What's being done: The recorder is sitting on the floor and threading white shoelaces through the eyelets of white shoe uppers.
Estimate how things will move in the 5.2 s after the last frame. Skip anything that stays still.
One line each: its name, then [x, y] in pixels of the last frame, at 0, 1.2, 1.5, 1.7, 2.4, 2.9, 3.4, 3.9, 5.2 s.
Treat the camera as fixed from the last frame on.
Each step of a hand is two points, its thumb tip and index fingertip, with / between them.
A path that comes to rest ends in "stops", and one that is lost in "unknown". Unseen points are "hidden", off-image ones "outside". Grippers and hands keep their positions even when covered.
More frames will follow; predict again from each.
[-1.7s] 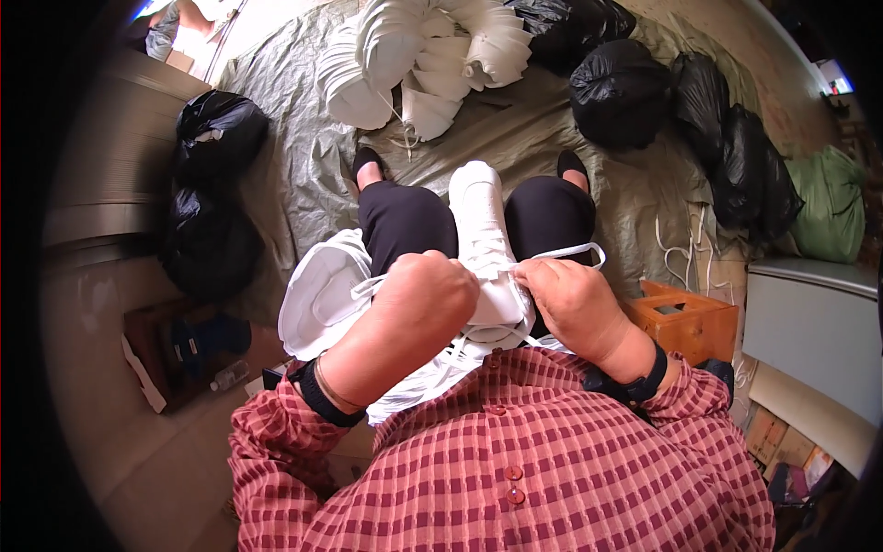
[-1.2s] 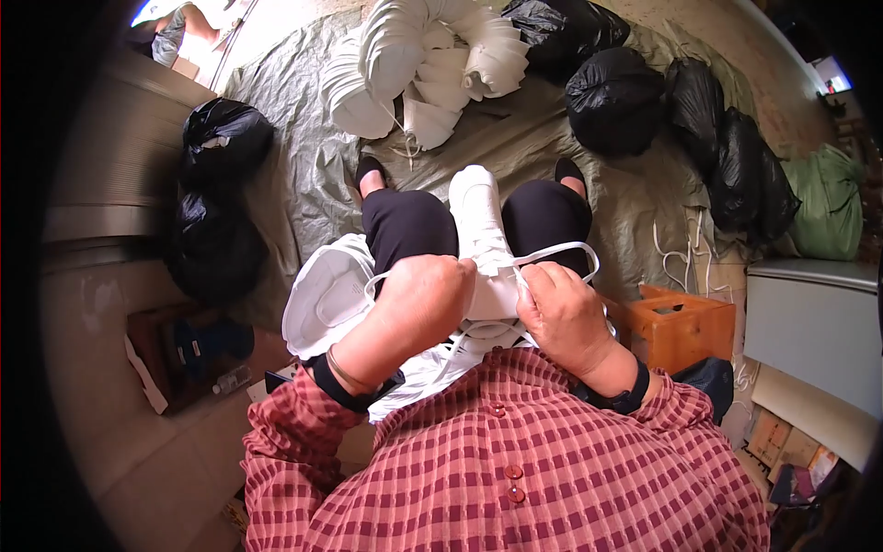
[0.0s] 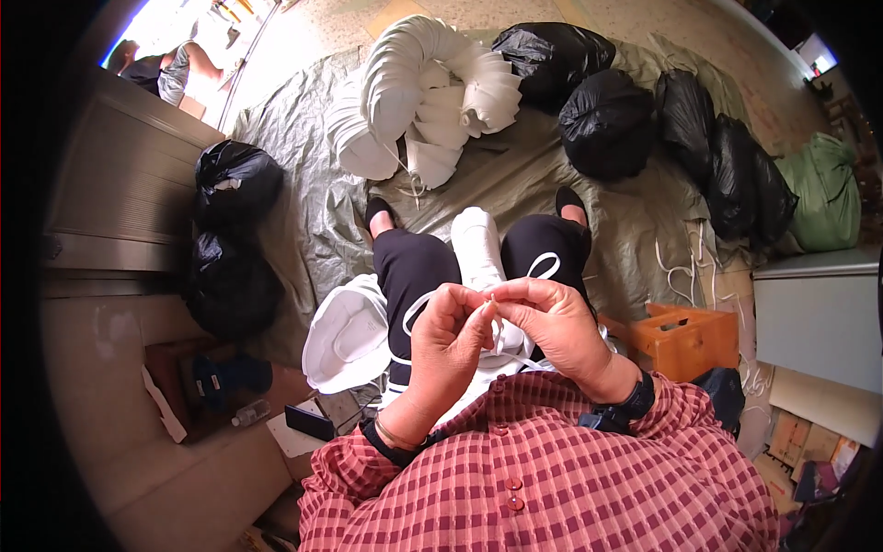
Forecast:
white shoe upper: [479, 265] [480, 289] [482, 287] [485, 289] [484, 280] [485, 276] [482, 286] [481, 298] [481, 298]
white shoelace: [494, 312] [470, 356] [476, 367] [497, 374] [495, 341] [502, 347] [439, 356] hidden hidden
left hand: [490, 309]/[485, 308] [444, 319]/[438, 302] [472, 307]/[467, 311] [456, 317]/[450, 313] [498, 369]/[500, 354] [490, 368]/[497, 352] [458, 369]/[448, 374] [529, 320]/[520, 324] [497, 305]/[503, 294]
right hand: [501, 305]/[488, 293] [490, 379]/[483, 374] [503, 394]/[499, 387] [517, 415]/[528, 405] [516, 312]/[516, 305] [507, 302]/[512, 295] [507, 313]/[503, 311] [492, 320]/[487, 303] unknown

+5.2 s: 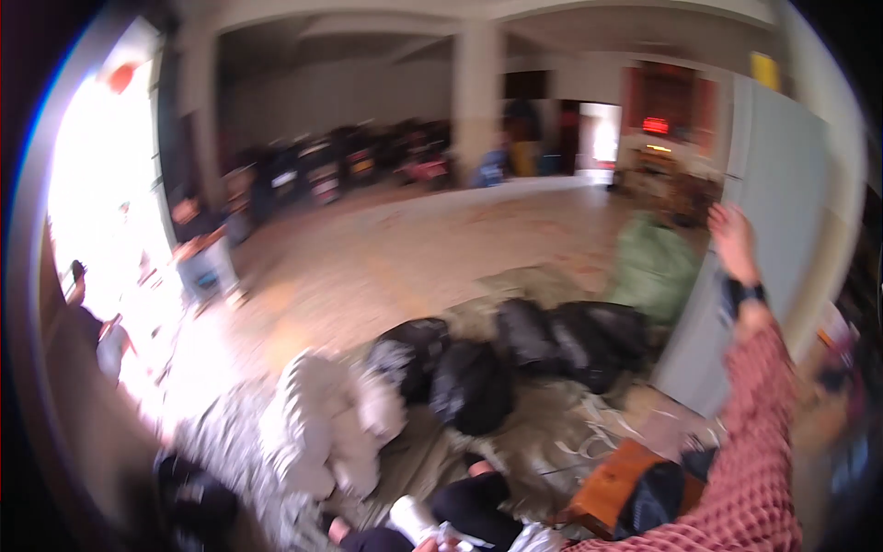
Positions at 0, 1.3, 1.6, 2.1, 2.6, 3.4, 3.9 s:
white shoelace: hidden [412, 545] outside [431, 523] [450, 549] stops
left hand: [447, 546]/[448, 539] [403, 537]/[424, 542] [390, 539]/[413, 546] outside/[432, 551] outside outside outside
right hand: [725, 209]/[717, 206] [690, 194]/[686, 197] [501, 487]/[479, 476] [442, 498]/[438, 513] [515, 488]/[528, 499] [483, 528]/[478, 525] [478, 540]/[465, 538]

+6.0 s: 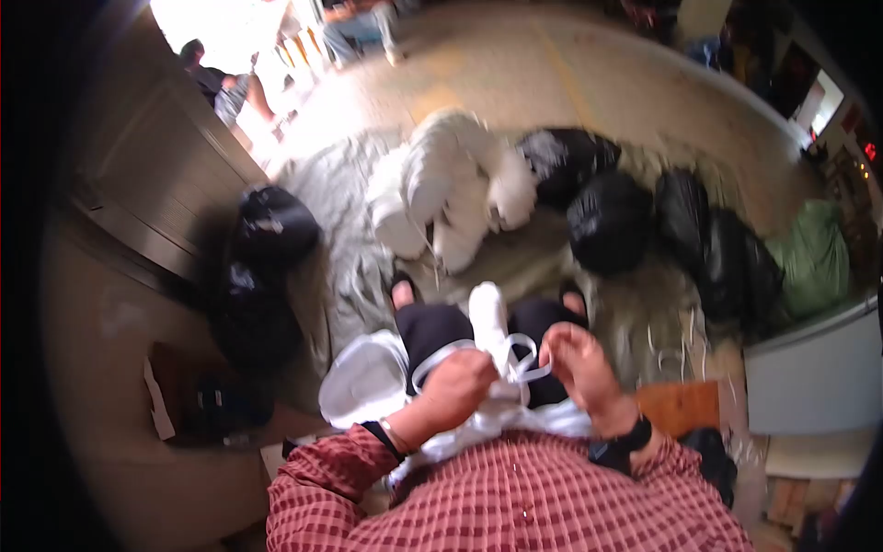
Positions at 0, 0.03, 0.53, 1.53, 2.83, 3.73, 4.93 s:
white shoelace: [513, 362] [510, 364] [491, 375] [515, 359] [510, 422] [478, 382] [525, 345]
left hand: [481, 388]/[483, 379] [477, 383]/[479, 376] [469, 373]/[465, 372] [511, 387]/[510, 384] [495, 476]/[503, 470] [518, 423]/[520, 412] [502, 375]/[487, 365]
right hand: [549, 343]/[542, 342] [551, 343]/[544, 342] [497, 399]/[496, 395] [523, 368]/[516, 364] [508, 429]/[504, 425] [508, 366]/[483, 344] [568, 330]/[555, 348]

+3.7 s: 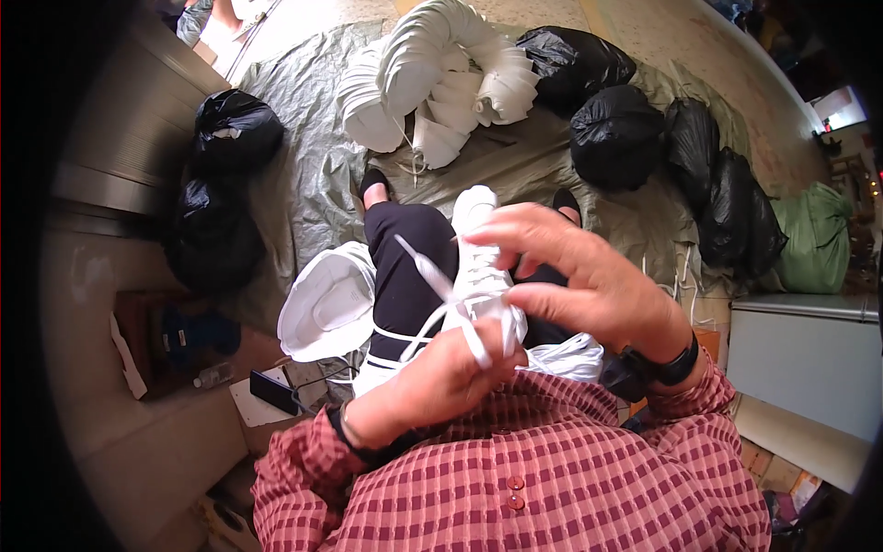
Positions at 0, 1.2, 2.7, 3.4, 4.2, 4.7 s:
white shoelace: [466, 315] [534, 272] [486, 309] [494, 307] stops
left hand: [516, 371]/[519, 358] [500, 311]/[481, 296] [439, 331]/[441, 323] [453, 327]/[458, 321] [455, 323]/[450, 314] [460, 315]/[448, 312]
right hand: [512, 301]/[479, 269] [593, 258]/[573, 280] [532, 313]/[529, 306] [520, 317]/[523, 304] [515, 325]/[528, 292] [520, 323]/[525, 305]

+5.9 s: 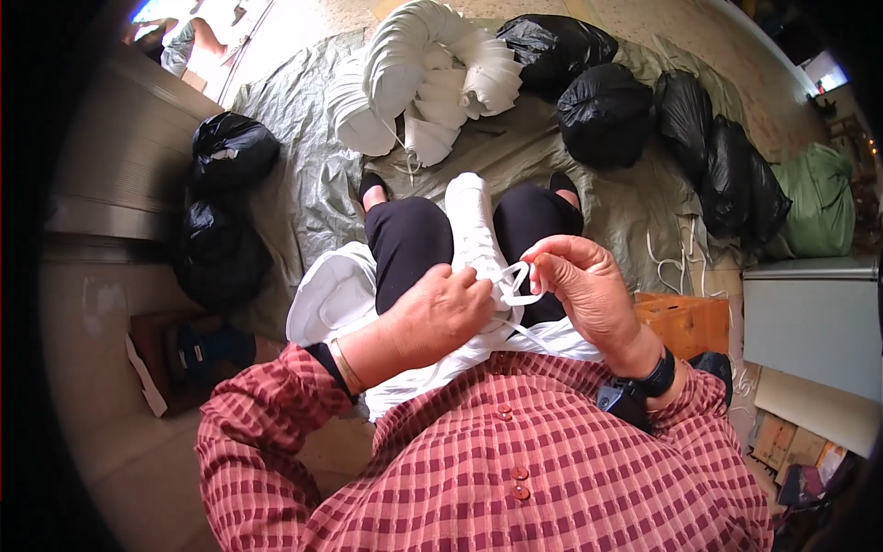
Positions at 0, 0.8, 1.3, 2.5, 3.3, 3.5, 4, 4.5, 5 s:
white shoe upper: [475, 248] [470, 243] [471, 255] [473, 254] [474, 251] [474, 252] [460, 270] stops
white shoelace: [512, 284] [486, 306] [476, 389] [504, 314] [518, 308] [514, 312] [388, 280] [443, 259] [438, 227]
left hand: [488, 331]/[489, 321] [479, 295]/[474, 291] [507, 549]/[506, 530] [461, 308]/[459, 290] [475, 322]/[494, 293] [479, 328]/[501, 298] [345, 176]/[381, 228] [382, 148]/[423, 205] [415, 147]/[424, 114]
right hand: [536, 264]/[520, 258] [488, 303]/[497, 257] [500, 314]/[487, 249] [549, 337]/[529, 366] [585, 290]/[545, 322] [568, 286]/[524, 317] [491, 271]/[493, 236] [470, 291]/[480, 281] [518, 161]/[490, 185]

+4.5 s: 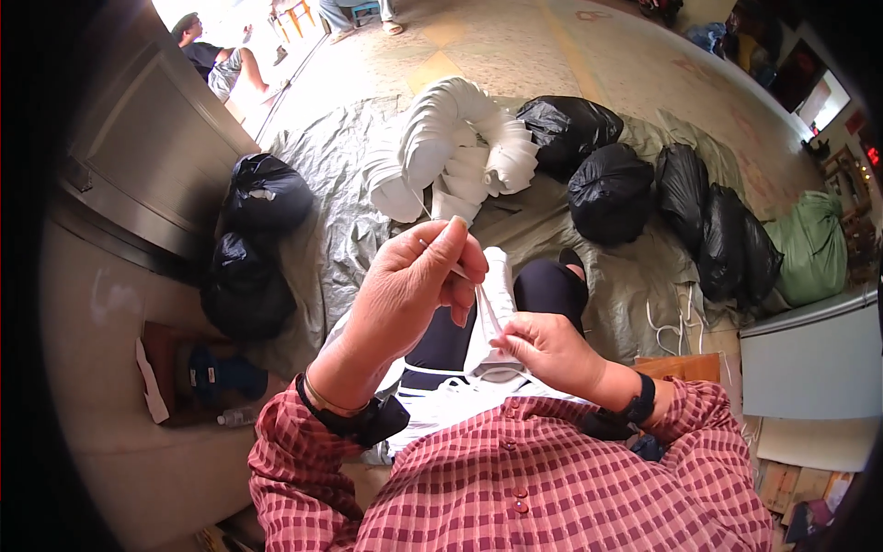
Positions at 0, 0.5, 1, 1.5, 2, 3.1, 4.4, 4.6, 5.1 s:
white shoelace: [486, 306] [482, 284] [492, 265] [503, 295] [496, 334] [541, 322] [502, 316] [502, 316] hidden
white shoe upper: [364, 345] [364, 345] [364, 345] [364, 345] [364, 345] [364, 345] [382, 311] [435, 296] [514, 304]
left hand: [451, 222]/[475, 266] [466, 223]/[475, 199] [491, 246]/[495, 227] [507, 253]/[515, 254] [488, 300]/[487, 313] [533, 334]/[532, 325] [344, 323]/[350, 343] [431, 333]/[414, 353] [437, 344]/[431, 333]
right hand: [495, 340]/[503, 334] [540, 239]/[518, 257] [503, 244]/[490, 247] [512, 323]/[516, 312] [514, 367]/[526, 368] [560, 320]/[555, 310] [460, 431]/[447, 422] [477, 402]/[476, 386] [485, 379]/[475, 359]

